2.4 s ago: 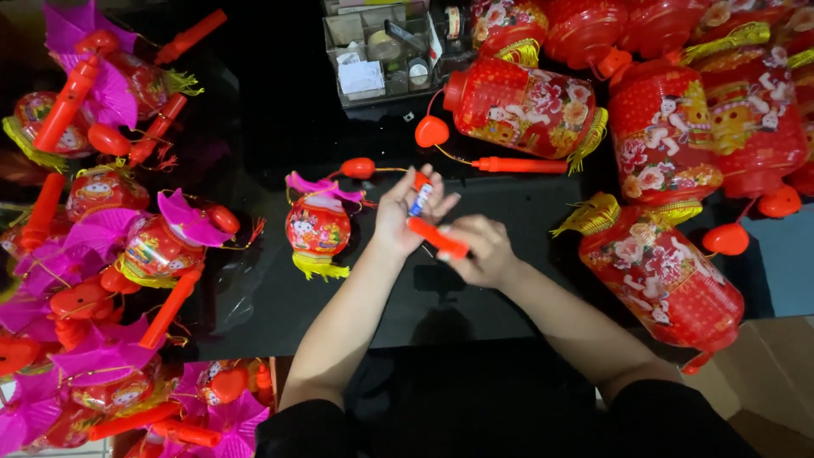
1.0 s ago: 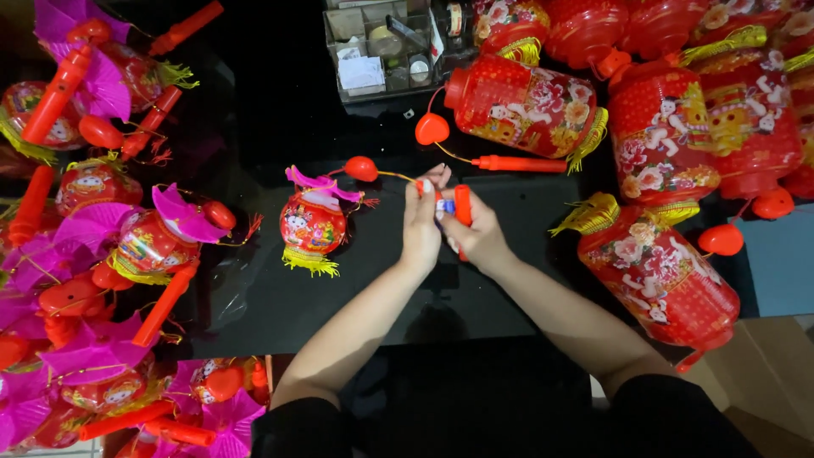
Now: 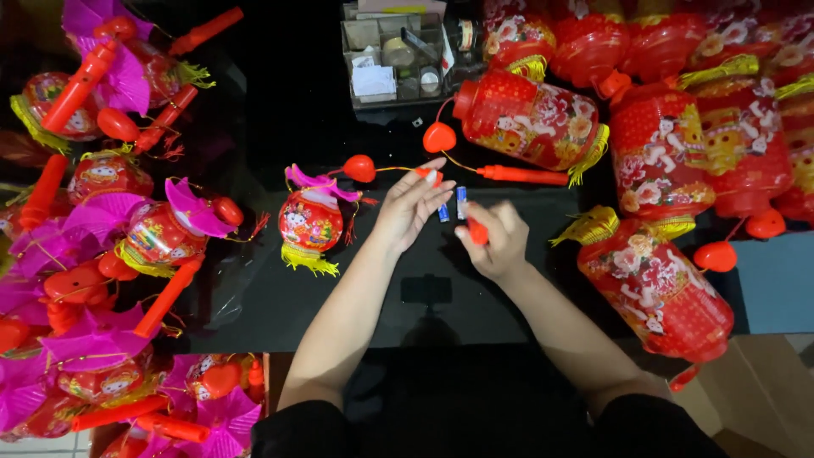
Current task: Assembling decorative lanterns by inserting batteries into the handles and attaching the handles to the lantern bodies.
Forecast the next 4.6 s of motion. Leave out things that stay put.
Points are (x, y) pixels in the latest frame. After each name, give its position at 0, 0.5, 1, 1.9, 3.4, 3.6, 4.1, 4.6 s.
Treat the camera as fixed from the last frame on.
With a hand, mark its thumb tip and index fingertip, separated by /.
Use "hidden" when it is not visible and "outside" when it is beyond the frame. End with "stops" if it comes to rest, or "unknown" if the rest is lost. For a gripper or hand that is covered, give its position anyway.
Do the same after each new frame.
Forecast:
red tube handle of small lantern: (477, 230) (438, 204) (438, 198) (448, 202) (436, 192) (446, 195) (440, 190) (447, 196)
left hand: (435, 176)/(441, 161) (415, 168)/(426, 156) (421, 173)/(426, 159) (422, 179)/(424, 156) stops
right hand: (459, 229)/(465, 207) (448, 222)/(441, 219) (455, 219)/(453, 226) (452, 217)/(461, 209) (455, 211)/(449, 212) (453, 213)/(458, 200) (457, 213)/(452, 207) (446, 218)/(457, 199)

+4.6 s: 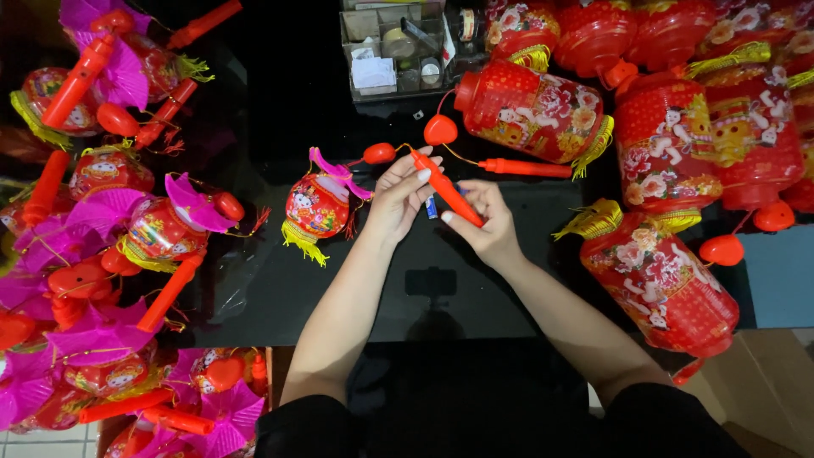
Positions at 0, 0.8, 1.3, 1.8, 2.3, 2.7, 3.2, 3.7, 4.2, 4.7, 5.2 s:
small round red lantern with pink roof: (319, 205) (319, 205) (319, 205) (319, 205) (319, 205) (319, 205) (319, 205) (317, 213) (292, 283) (242, 448) (160, 443)
red tube handle of small lantern: (449, 191) (447, 190) (446, 189) (450, 190) (450, 191) (446, 188) (447, 190) (448, 183) (445, 220) (293, 302) (177, 366)
left hand: (429, 174)/(429, 151) (427, 173)/(427, 149) (427, 173)/(427, 149) (427, 174)/(428, 151) (426, 174)/(426, 150) (428, 175)/(428, 151) (429, 177)/(428, 152) (435, 176)/(443, 154) (389, 305)/(342, 258) (311, 425)/(285, 391) (196, 427)/outside
right hand: (448, 213)/(460, 193) (457, 209)/(465, 207) (458, 208)/(465, 208) (462, 204)/(466, 207) (455, 209)/(465, 201) (457, 208)/(452, 206) (461, 204)/(459, 201) (466, 203)/(464, 195) (461, 254)/(457, 228) (312, 336)/(295, 325) (216, 376)/(185, 362)

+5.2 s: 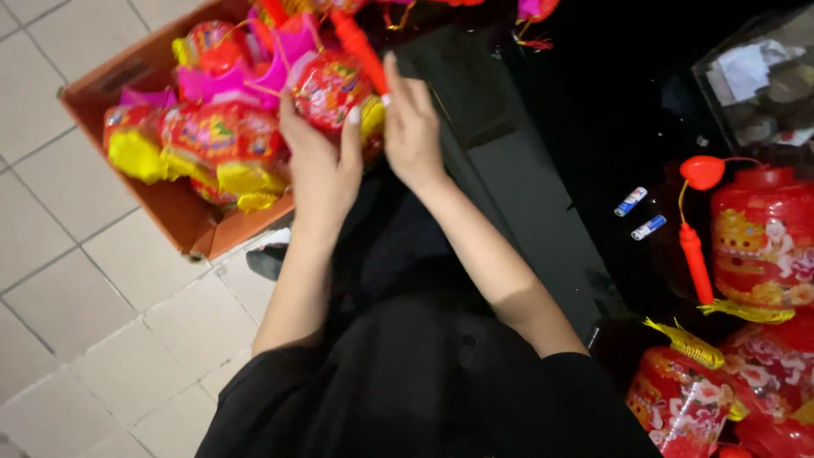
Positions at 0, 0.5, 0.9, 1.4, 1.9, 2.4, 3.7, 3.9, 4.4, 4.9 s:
small round red lantern with pink roof: (327, 92) (316, 81) (314, 78) (326, 97) stops
red tube handle of small lantern: (360, 51) (349, 51) (347, 54) (377, 87) stops
large red cylindrical lantern: (766, 239) (766, 239) (766, 239) (766, 239) (766, 239) (766, 239) outside outside (696, 361) (749, 339)
large red cylindrical lantern: (678, 405) (678, 405) (678, 405) (678, 405) (678, 405) (678, 405) (691, 315) (737, 287) (721, 287) (721, 287)
left hand: (353, 117)/(284, 94) (364, 105)/(350, 67) (373, 107)/(351, 70) (413, 123)/(394, 87) (689, 190)/(708, 149) (722, 187)/(712, 151) outside (806, 211)/(811, 198) (731, 263)/(749, 258) (723, 215)/(746, 226)
right hand: (386, 101)/(392, 61) (370, 124)/(361, 77) (372, 135)/(373, 85) (527, 90)/(524, 78) (651, 197)/(705, 182) (640, 207)/(650, 193) (681, 339)/(753, 367) (730, 299)/(804, 338) (693, 373)/(764, 405) (556, 388)/(572, 400)

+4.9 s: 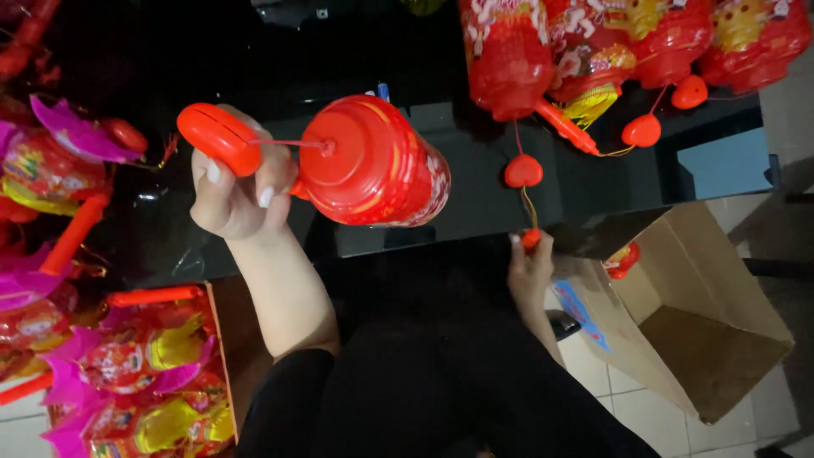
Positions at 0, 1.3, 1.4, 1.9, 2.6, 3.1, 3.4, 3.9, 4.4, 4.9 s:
large red cylindrical lantern: (375, 165) (319, 101) (302, 98) (317, 115) (343, 118) (337, 114) (331, 105) (329, 107) (349, 133) (364, 152)
left hand: (217, 170)/(258, 135) (170, 91)/(212, 76) (204, 69)/(189, 20) (301, 138)/(248, 78) (304, 123)/(297, 65) (326, 113)/(294, 50) (315, 100)/(289, 38) (305, 86)/(287, 42) (351, 174)/(313, 70) (356, 196)/(331, 93)
right hand: (517, 242)/(534, 233) (350, 177)/(342, 35) (330, 165)/(344, 40) (357, 160)/(368, 58) (338, 113)/(334, 77) (341, 110)/(316, 73) (333, 97)/(309, 64) (346, 107)/(330, 92) (362, 106)/(340, 94) (375, 141)/(362, 134)

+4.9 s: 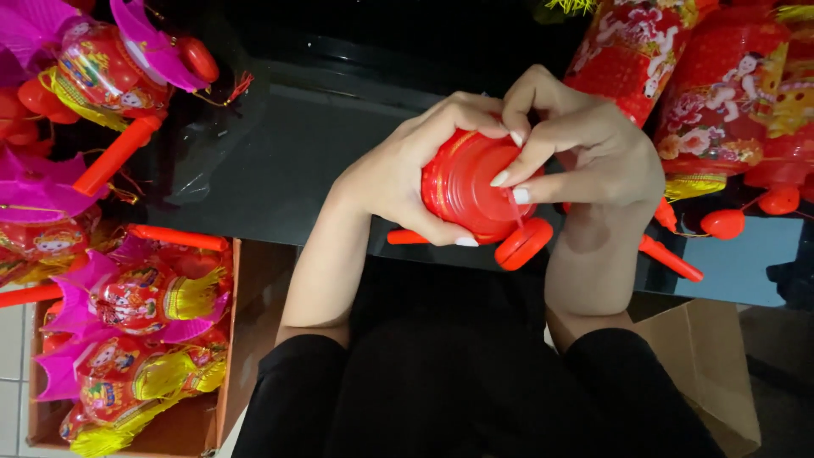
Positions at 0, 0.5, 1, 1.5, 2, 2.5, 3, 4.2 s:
large red cylindrical lantern: (477, 181) (481, 161) (471, 154) (446, 91) (457, 79) (430, 73) (399, 69) (400, 83)
left hand: (476, 243)/(500, 131) (470, 181)/(481, 89) (473, 172)/(457, 81) (437, 119)/(427, 44) (406, 69)/(454, 25) (362, 50)/(430, 26) (349, 53)/(413, 28) (394, 32)/(434, 21)
right hand: (517, 190)/(506, 179) (530, 128)/(511, 124) (497, 134)/(497, 116) (492, 133)/(501, 18) (467, 180)/(452, 123) (424, 186)/(433, 193) (437, 243)/(416, 242) (481, 214)/(462, 223)

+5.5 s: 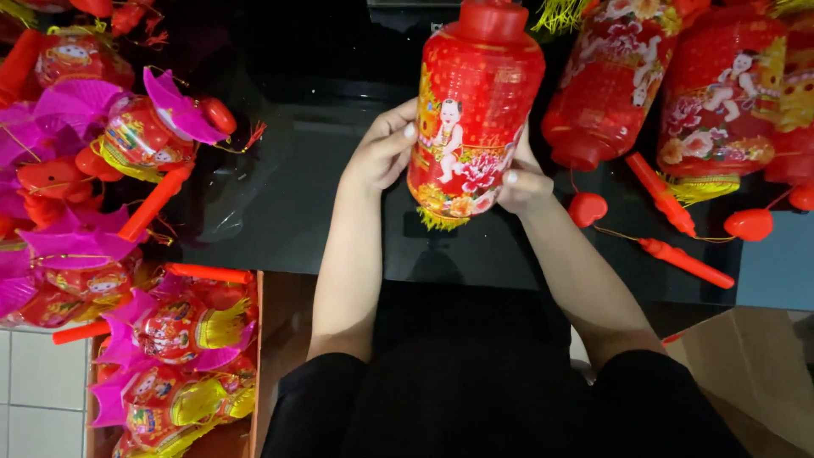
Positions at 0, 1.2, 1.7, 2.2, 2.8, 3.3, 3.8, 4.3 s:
large red cylindrical lantern: (472, 117) (453, 121) (466, 118) (452, 120) (458, 110) (444, 111) (413, 94) (426, 91)
left hand: (417, 132)/(446, 105) (416, 143)/(426, 76) (413, 130)/(426, 80) (421, 145)/(424, 71) (400, 108)/(411, 66) (412, 138)/(427, 93) (363, 122)/(391, 89) (407, 123)/(398, 67)
right hand: (501, 159)/(497, 91) (500, 155)/(509, 80) (521, 132)/(505, 95) (483, 157)/(508, 80) (495, 157)/(510, 80) (496, 152)/(502, 91) (484, 181)/(460, 130) (449, 204)/(423, 184)

